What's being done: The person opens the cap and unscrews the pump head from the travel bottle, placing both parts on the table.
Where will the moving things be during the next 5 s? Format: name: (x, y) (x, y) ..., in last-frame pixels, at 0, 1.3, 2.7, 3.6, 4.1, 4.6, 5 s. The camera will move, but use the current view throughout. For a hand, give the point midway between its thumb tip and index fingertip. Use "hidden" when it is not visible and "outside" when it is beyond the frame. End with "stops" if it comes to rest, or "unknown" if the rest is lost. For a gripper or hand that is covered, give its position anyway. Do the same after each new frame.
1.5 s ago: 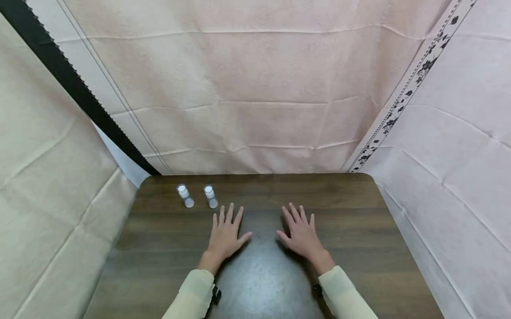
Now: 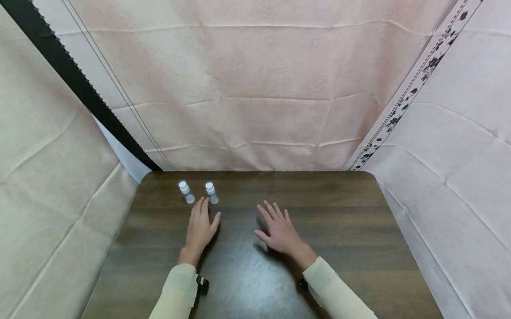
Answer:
clear travel bottle: (213, 198) (213, 196) (233, 205) (257, 215) (263, 218) stops
clear plastic cap: (208, 185) (209, 185) (244, 194) (273, 210) (279, 216) stops
white pump head: (210, 190) (210, 189) (241, 198) (268, 212) (274, 216) stops
left hand: (212, 205) (212, 194) (236, 202) (256, 214) (262, 217) (263, 218) (265, 220)

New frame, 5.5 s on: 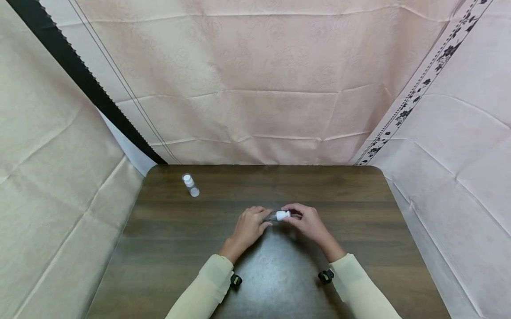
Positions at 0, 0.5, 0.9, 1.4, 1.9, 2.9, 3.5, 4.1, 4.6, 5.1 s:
clear travel bottle: (271, 217) (260, 218) (256, 217) (255, 216) (253, 218) (252, 220) (257, 219) (264, 220) (270, 223) (272, 223)
clear plastic cap: (288, 214) (291, 209) (295, 202) (290, 196) (284, 192) stops
white pump head: (282, 215) (272, 214) (269, 212) (267, 212) (265, 214) (264, 215) (268, 213) (276, 216) (282, 220) (284, 220)
left hand: (270, 217) (261, 217) (258, 216) (256, 218) (254, 219) (254, 220) (258, 219) (265, 220) (269, 223) (270, 224)
right hand: (281, 214) (287, 209) (288, 203) (284, 196) (281, 193) (275, 192) (284, 194) (284, 211) (278, 217) (278, 219)

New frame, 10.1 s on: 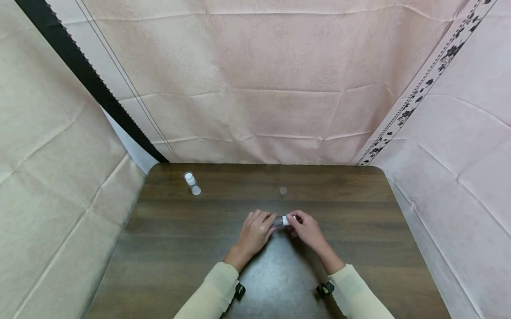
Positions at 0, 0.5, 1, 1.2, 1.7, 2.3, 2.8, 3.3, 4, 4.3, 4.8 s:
clear travel bottle: (277, 222) (276, 221) (277, 220) (277, 221) (277, 220) (277, 219) (271, 217) (268, 215) (266, 215) (266, 215) (264, 210)
white pump head: (287, 220) (288, 219) (288, 218) (287, 219) (288, 217) (291, 211) (299, 197) stops
left hand: (275, 221) (274, 221) (274, 220) (274, 220) (274, 220) (274, 221) (269, 218) (266, 216) (265, 216) (265, 216) (263, 210)
right hand: (285, 217) (283, 219) (286, 214) (286, 217) (285, 218) (290, 211) (297, 196) (298, 191) stops

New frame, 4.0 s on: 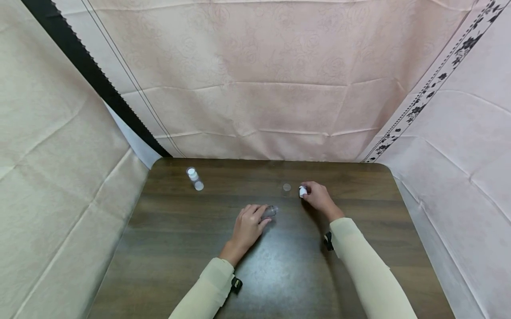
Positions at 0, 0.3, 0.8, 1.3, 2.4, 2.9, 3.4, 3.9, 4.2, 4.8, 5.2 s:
clear travel bottle: (269, 213) (269, 213) (267, 207) (260, 195) (264, 185) stops
left hand: (268, 214) (268, 213) (266, 208) (260, 195) (264, 185) (264, 185) (258, 186) (245, 191) (231, 196) (199, 201) (185, 190)
right hand: (300, 190) (300, 190) (300, 189) (304, 191) (289, 222) (289, 227) (288, 222) (281, 210) (273, 206) (251, 210) (241, 213)

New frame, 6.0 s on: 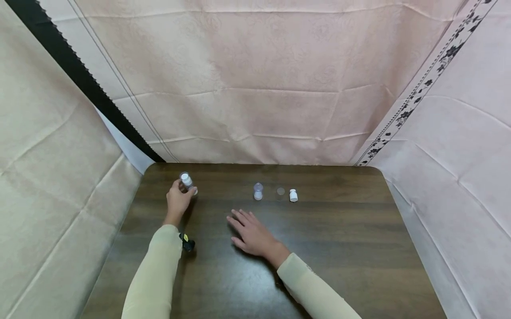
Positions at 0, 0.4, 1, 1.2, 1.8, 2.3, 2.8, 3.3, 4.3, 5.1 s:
clear travel bottle with white pump: (189, 184) (191, 185) (199, 189) (204, 192) (231, 204) (253, 212) (272, 221) (276, 221) stops
left hand: (187, 183) (190, 185) (200, 190) (204, 192) (228, 203) (248, 212) (267, 221) (268, 220) (269, 222) (270, 224)
right hand: (228, 227) (232, 227) (244, 223) (250, 222) (269, 215) (279, 210) (276, 217) (279, 220) (279, 222) (282, 223)

